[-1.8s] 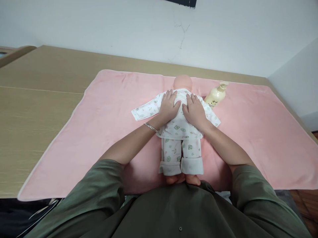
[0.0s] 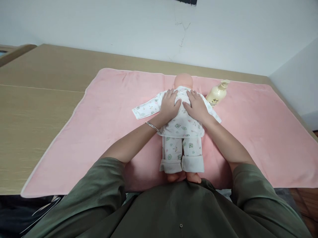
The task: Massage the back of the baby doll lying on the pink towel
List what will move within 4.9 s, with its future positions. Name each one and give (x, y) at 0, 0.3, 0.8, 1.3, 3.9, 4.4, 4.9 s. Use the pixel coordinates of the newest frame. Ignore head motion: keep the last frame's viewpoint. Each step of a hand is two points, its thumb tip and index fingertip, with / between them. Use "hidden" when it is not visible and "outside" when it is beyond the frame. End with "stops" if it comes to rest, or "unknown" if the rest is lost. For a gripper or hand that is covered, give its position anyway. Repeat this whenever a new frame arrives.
left hand: (180, 100)/(178, 92) (179, 100)/(179, 91) (180, 100)/(178, 92) (196, 70)/(207, 76) unknown
right hand: (184, 102)/(187, 92) (185, 102)/(190, 93) (185, 101)/(188, 93) (215, 85)/(218, 74) unknown

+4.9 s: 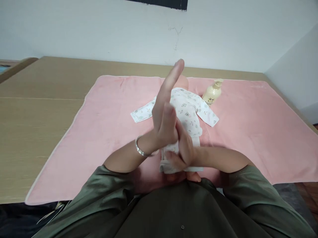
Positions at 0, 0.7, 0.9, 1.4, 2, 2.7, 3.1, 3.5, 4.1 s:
left hand: (177, 99)/(194, 63) (174, 97)/(177, 92) (174, 98)/(174, 89) (177, 99)/(174, 91) stops
right hand: (158, 151)/(160, 120) (178, 99)/(183, 90) (179, 103)/(182, 94) (181, 101)/(187, 95) (180, 103)/(186, 94) (181, 102)/(185, 94) (182, 104)/(185, 95) (181, 100)/(184, 92) (182, 106)/(184, 95)

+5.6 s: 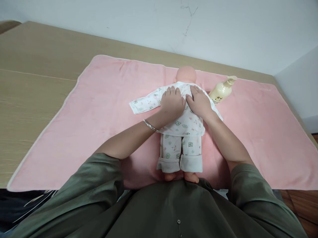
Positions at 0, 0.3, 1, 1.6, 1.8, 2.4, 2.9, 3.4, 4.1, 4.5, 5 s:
right hand: (187, 95)/(190, 86) (187, 103)/(190, 91) (185, 100)/(186, 89) (188, 96)/(192, 87) (186, 100)/(191, 90) stops

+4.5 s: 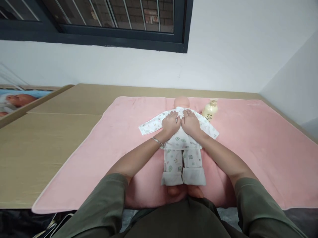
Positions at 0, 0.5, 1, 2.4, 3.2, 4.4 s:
left hand: (177, 117)/(178, 114) (177, 117)/(178, 114) (177, 118)/(178, 114) (178, 117)/(176, 110) (177, 115)/(176, 110) (195, 92)/(210, 98)
right hand: (183, 118)/(184, 111) (183, 118)/(184, 111) (183, 119)/(184, 111) (183, 118)/(185, 110) (183, 118)/(178, 113) (205, 100)/(204, 100)

